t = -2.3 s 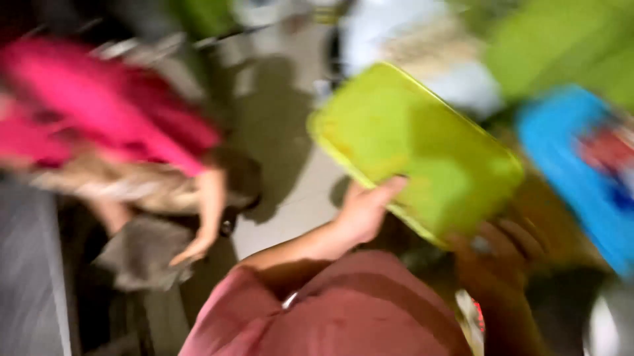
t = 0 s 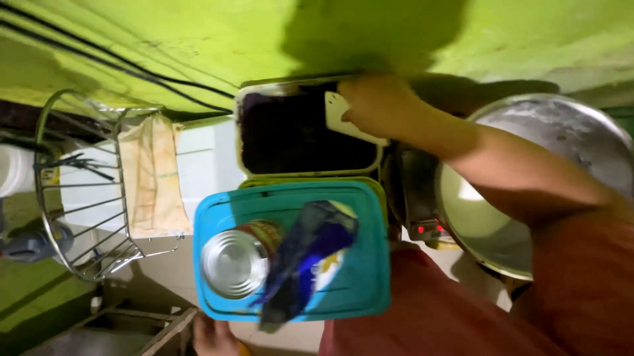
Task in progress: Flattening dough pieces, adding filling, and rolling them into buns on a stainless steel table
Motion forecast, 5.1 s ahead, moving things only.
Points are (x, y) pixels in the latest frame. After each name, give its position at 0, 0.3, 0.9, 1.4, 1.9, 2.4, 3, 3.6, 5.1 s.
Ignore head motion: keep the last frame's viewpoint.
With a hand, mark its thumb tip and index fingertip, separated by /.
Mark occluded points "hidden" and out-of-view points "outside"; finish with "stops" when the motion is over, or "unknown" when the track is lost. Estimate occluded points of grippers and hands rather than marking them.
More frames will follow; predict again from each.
white plastic dough scraper: (344, 117) (342, 118) hidden hidden (355, 98) (326, 100) (351, 116) (341, 107) (356, 61)
right hand: (345, 119)/(352, 93) (348, 117)/(355, 90) (363, 115)/(372, 93) (369, 111)/(370, 97) (350, 104)/(356, 99) (324, 113)/(328, 103) (361, 125)/(367, 104) (338, 111)/(342, 108) (338, 68)/(339, 61)

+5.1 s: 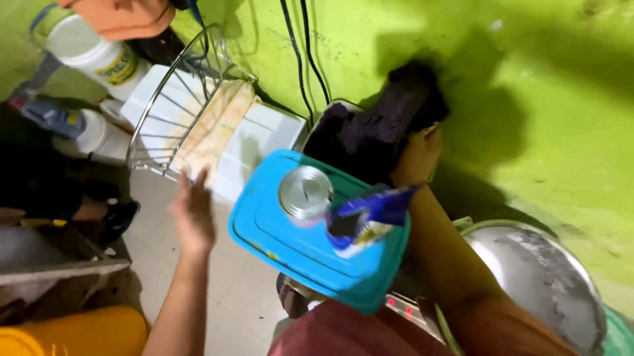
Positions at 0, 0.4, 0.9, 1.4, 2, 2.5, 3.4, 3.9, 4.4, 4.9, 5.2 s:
lime green plastic lid: hidden hidden hidden outside outside outside outside outside (501, 351) (442, 190) (417, 166)
white plastic dough scraper: (430, 130) (559, 99) hidden hidden hidden outside outside outside outside (457, 206) (458, 186)
large portion of purple filling: (396, 114) (476, 70) outside hidden outside hidden hidden hidden hidden hidden hidden
left hand: (171, 203)/(183, 170) outside/(146, 320) (169, 248)/(118, 211) outside outside unknown
right hand: (414, 127)/(418, 123) (511, 101)/(548, 66) unknown

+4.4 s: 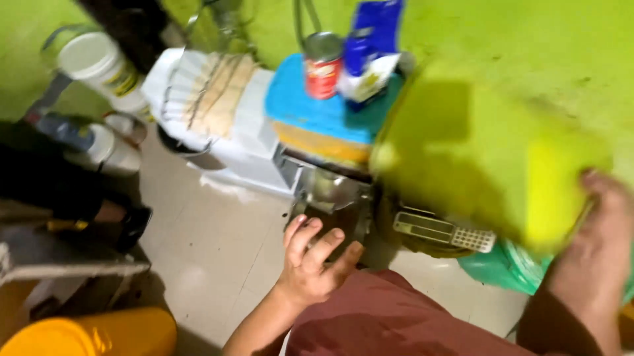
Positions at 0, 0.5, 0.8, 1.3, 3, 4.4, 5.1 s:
lime green plastic lid: (480, 158) (416, 62) (397, 66) (392, 70) hidden hidden hidden
white plastic dough scraper: (553, 193) (430, 78) (429, 67) (427, 49) hidden hidden hidden
left hand: (355, 248)/(356, 246) (323, 231)/(317, 216) (295, 264)/(282, 254) (290, 289)/(274, 282) outside outside outside
right hand: (577, 181)/(575, 168) (448, 55)/(452, 69) (415, 55)/(436, 65) (430, 48)/(441, 48) unknown

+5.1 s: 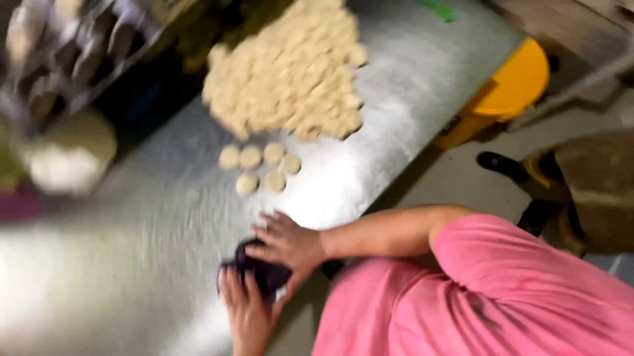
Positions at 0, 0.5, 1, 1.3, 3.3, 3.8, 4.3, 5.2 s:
large portion of purple filling: (258, 269) (372, 208) (472, 155) (623, 175) hidden hidden hidden (498, 60)
rough lump of purple filling: hidden hidden hidden (354, 146) hidden hidden (374, 16) (374, 16)
right hand: (288, 300)/(247, 250) (266, 235)/(267, 231) (433, 175)/(443, 155) outside/(581, 154) (547, 238)/(547, 256) (575, 260)/(575, 275) (557, 241)/(564, 255) (463, 99)/(464, 70)

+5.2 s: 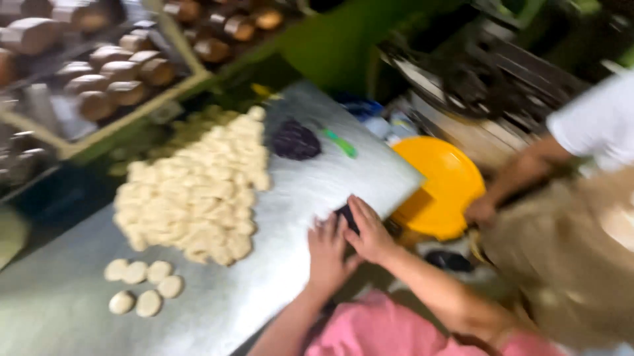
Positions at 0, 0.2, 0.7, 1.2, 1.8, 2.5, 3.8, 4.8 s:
large portion of purple filling: (346, 218) (316, 222) (327, 222) (313, 192) (320, 187) (317, 190) (315, 219) (339, 195)
left hand: (361, 260)/(343, 219) (359, 255)/(332, 218) (353, 242)/(324, 204) (324, 188)/(282, 170) (321, 183)/(270, 166) (301, 188)/(275, 179) (369, 248)/(345, 212) (333, 207)/(312, 193)
right hand: (345, 233)/(348, 206) (328, 221)/(326, 209) (332, 221)/(325, 199) (285, 167)/(284, 144) (288, 164)/(283, 137) (309, 172)/(306, 144) (357, 217)/(351, 197) (346, 179)/(351, 146)

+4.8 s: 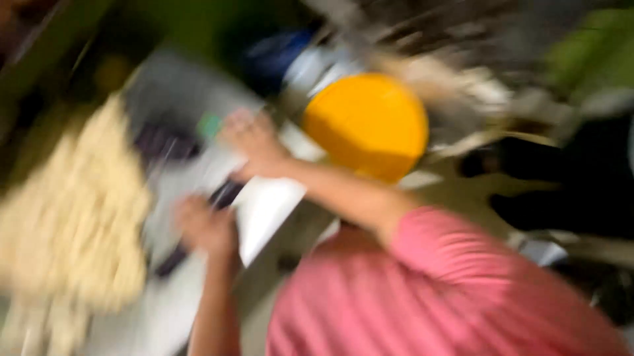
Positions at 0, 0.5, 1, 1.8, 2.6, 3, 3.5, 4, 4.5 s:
large portion of purple filling: (224, 196) (234, 216) (232, 220) (194, 154) (214, 154) (200, 152) stops
pale dough piece: hidden hidden hidden (136, 194) (181, 251) (186, 248) (224, 238) (202, 270) (199, 280)
small pinch of purple filling: hidden hidden hidden hidden hidden (317, 140) (260, 206) (202, 274) (196, 279)
left hand: (227, 204)/(197, 193) (190, 268)/(180, 234) (209, 267)/(174, 235) (165, 184)/(140, 185) (184, 256)/(186, 254) (186, 256)/(186, 247) (206, 248)/(207, 236) (202, 284)/(197, 269) (192, 290)/(188, 273)
right hand: (228, 175)/(227, 128) (272, 212)/(261, 169) (269, 227)/(254, 188) (250, 184)/(232, 151) (298, 168)/(298, 144) (310, 148)/(314, 140) (224, 240)/(222, 227) (218, 278)/(185, 252) (215, 284)/(191, 266)

